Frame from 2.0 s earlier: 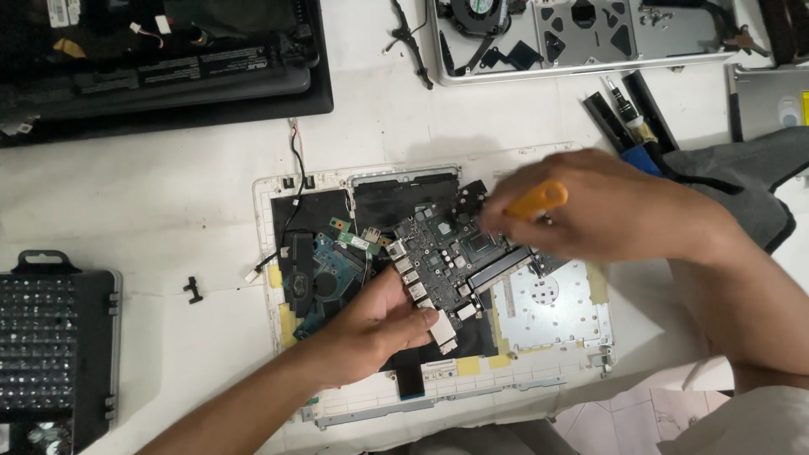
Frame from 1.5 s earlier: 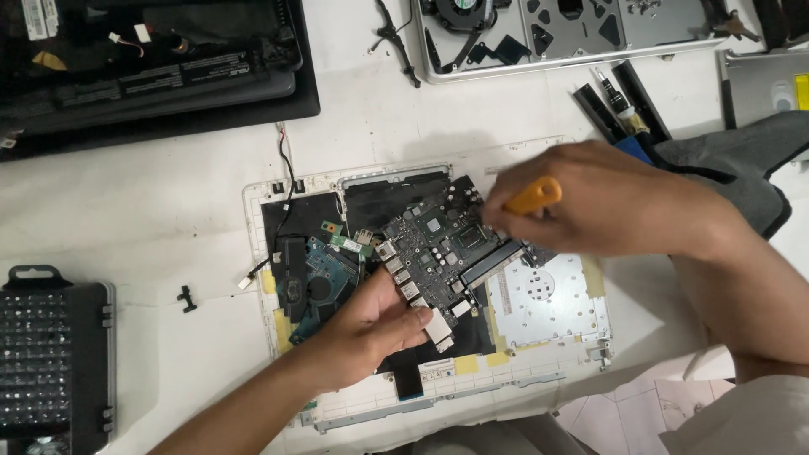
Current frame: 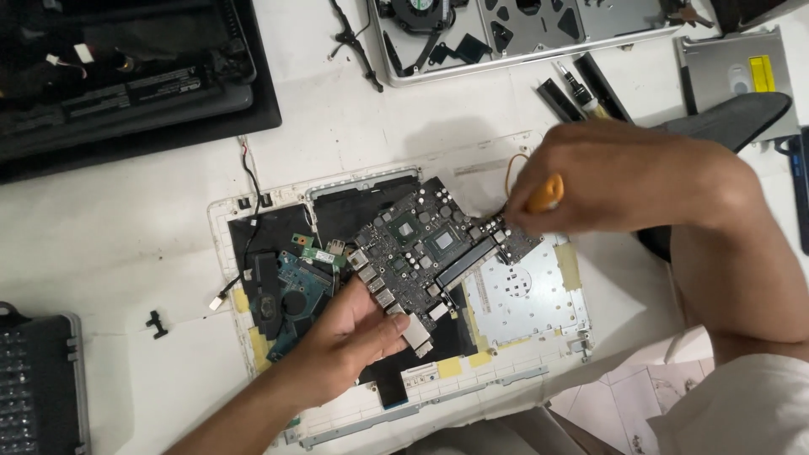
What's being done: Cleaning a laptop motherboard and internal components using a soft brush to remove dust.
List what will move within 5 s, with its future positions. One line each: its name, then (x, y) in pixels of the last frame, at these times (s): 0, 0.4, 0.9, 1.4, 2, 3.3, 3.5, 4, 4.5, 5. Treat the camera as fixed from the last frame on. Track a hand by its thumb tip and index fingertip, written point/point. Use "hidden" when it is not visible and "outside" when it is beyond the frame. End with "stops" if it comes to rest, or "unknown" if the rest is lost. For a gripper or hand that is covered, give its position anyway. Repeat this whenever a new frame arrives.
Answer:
black laptop motherboard: (432, 250) (431, 250) (433, 250) (430, 249) (426, 249) (424, 251) (424, 250) (424, 255) (419, 254) (413, 255)
orange-handled brush: (538, 200) (539, 214) (543, 222) (517, 228) (492, 199) (459, 174) (465, 183) (456, 189) (442, 204) (427, 241)
left hand: (401, 319)/(408, 289) (400, 319)/(405, 300) (402, 318)/(398, 307) (401, 317)/(409, 275) (399, 317)/(394, 305) (398, 320)/(407, 287) (398, 318)/(388, 310) (397, 321)/(406, 292) (397, 321)/(405, 296) (396, 322)/(408, 286)
right hand: (514, 235)/(503, 233) (525, 250)/(515, 245) (534, 249)/(539, 247) (484, 244)/(491, 249) (457, 227)/(455, 232) (427, 220)/(422, 213) (429, 231)/(423, 225) (422, 227)/(414, 218) (412, 236)/(400, 228) (406, 266)/(370, 251)

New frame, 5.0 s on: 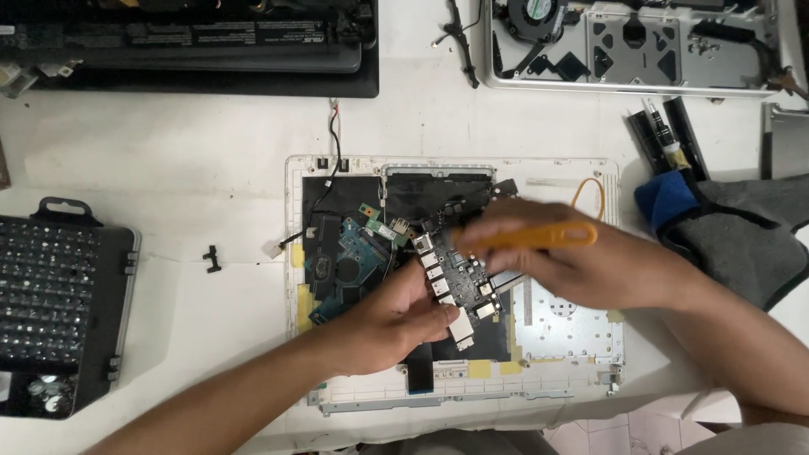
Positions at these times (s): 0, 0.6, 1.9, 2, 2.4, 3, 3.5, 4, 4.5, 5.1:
orange-handled brush: (521, 238) (518, 259) (528, 317) (522, 297) (527, 277) (531, 273) (556, 231) (551, 234) (556, 224) (565, 189)
left hand: (455, 312)/(464, 281) (455, 312)/(467, 275) (455, 310)/(459, 288) (453, 311)/(450, 301) (454, 309)/(457, 290) (454, 308)/(465, 274) (453, 310)/(465, 275) (455, 308)/(467, 267) (453, 308)/(465, 271) (454, 310)/(465, 280)
right hand: (495, 256)/(458, 235) (487, 280)/(460, 263) (490, 341)/(479, 335) (490, 331)/(476, 321) (489, 305)/(475, 296) (494, 292)/(481, 283) (510, 256)/(494, 246) (511, 256)/(495, 256) (511, 253)/(490, 245) (520, 219)/(502, 210)

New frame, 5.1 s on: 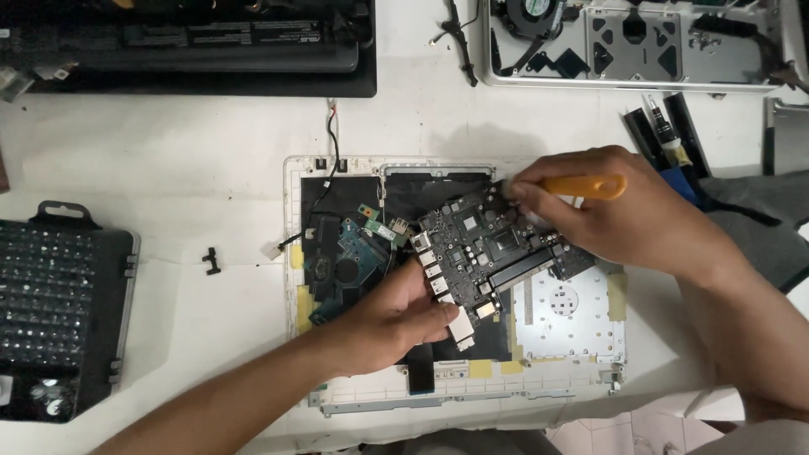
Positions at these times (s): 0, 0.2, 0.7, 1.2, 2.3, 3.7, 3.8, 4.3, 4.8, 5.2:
black laptop motherboard: (488, 252) (487, 250) (508, 257) (505, 262) (487, 252) (507, 251) (503, 247) (488, 219) (485, 219) (465, 220)
orange-handled brush: (564, 186) (558, 203) (587, 201) (587, 212) (535, 228) (531, 298) (534, 323) (538, 297) (569, 353) (490, 365)
left hand: (453, 308)/(464, 278) (454, 309)/(464, 274) (459, 317)/(472, 294) (461, 322)/(474, 329) (459, 314)/(473, 268) (457, 321)/(473, 295) (455, 315)/(464, 308) (438, 303)/(428, 294) (443, 329)/(422, 283) (437, 346)/(391, 206)
right hand: (518, 216)/(500, 207) (513, 220)/(498, 221) (523, 230)/(514, 209) (514, 251)/(519, 235) (504, 242)/(491, 236) (503, 316)/(463, 297) (498, 328)/(461, 319) (503, 313)/(472, 311) (531, 421)/(512, 357) (468, 386)/(469, 369)

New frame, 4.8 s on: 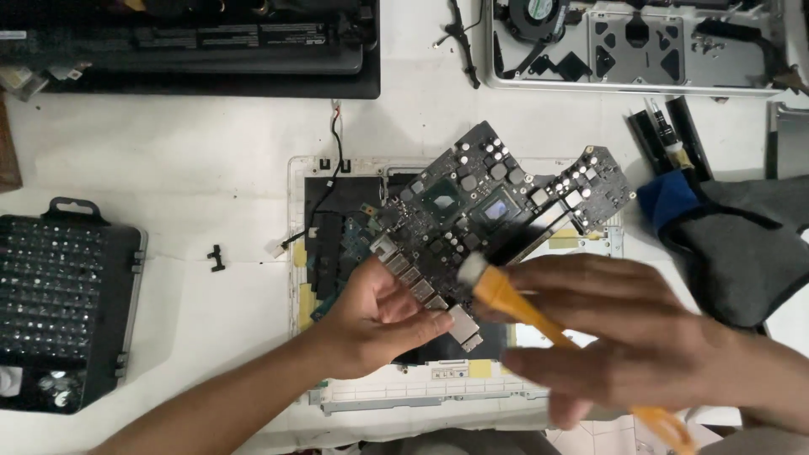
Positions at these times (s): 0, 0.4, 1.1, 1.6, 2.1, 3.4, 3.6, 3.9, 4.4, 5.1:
black laptop motherboard: (487, 217) (467, 216) (406, 209) (401, 205) (398, 206) (400, 207) (401, 207) (396, 203) (401, 224) (437, 252)
orange-handled brush: (566, 346) (489, 358) (634, 262) (601, 248) (617, 240) (561, 332) (550, 351) (545, 345) (614, 282) (559, 282)
left hand: (444, 325)/(424, 280) (438, 340)/(395, 203) (406, 259)/(413, 248) (409, 258)/(409, 256) (414, 259)/(417, 245) (413, 264)/(406, 262) (412, 263)/(408, 254) (411, 260)/(403, 259) (440, 285)/(441, 238) (443, 305)/(401, 244)
right hand: (528, 413)/(510, 349) (467, 379)/(468, 362) (576, 263)/(565, 243) (544, 250)/(525, 242) (554, 233)/(534, 229) (506, 334)/(478, 326) (499, 347)/(470, 337) (491, 346)/(464, 339) (556, 285)/(536, 267) (514, 286)/(496, 264)

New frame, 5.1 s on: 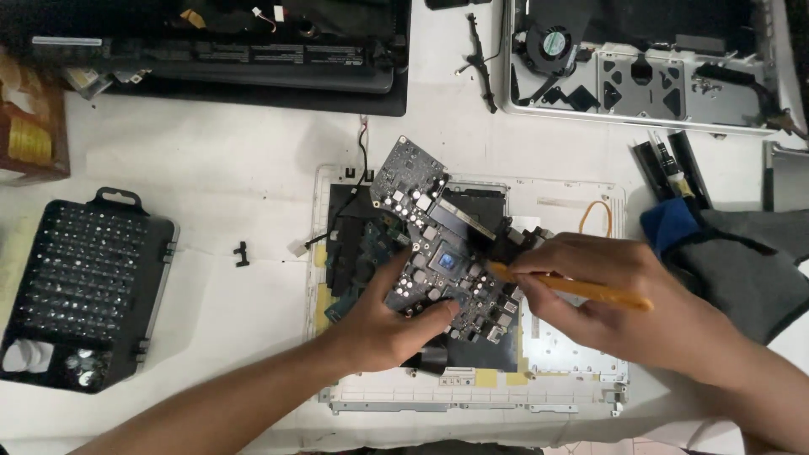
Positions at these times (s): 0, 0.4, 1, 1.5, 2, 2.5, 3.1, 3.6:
black laptop motherboard: (449, 259) (459, 275) (469, 292) (479, 321) (475, 333) (478, 340) (472, 368) (465, 319)
orange-handled brush: (566, 286) (556, 280) (571, 289) (592, 273) (587, 291) (615, 219) (602, 269) (639, 211)
left hand: (454, 308)/(414, 252) (459, 316)/(446, 282) (461, 334)/(439, 248) (453, 351)/(462, 273) (443, 357)/(469, 283) (434, 365)/(467, 297) (418, 389)/(452, 326) (350, 291)/(433, 293)
right hand: (525, 288)/(508, 268) (514, 290)/(491, 260) (527, 288)/(508, 273) (537, 268)/(521, 269) (531, 283)/(529, 313) (567, 221)/(546, 215) (549, 287)/(538, 303) (608, 212)/(587, 228)

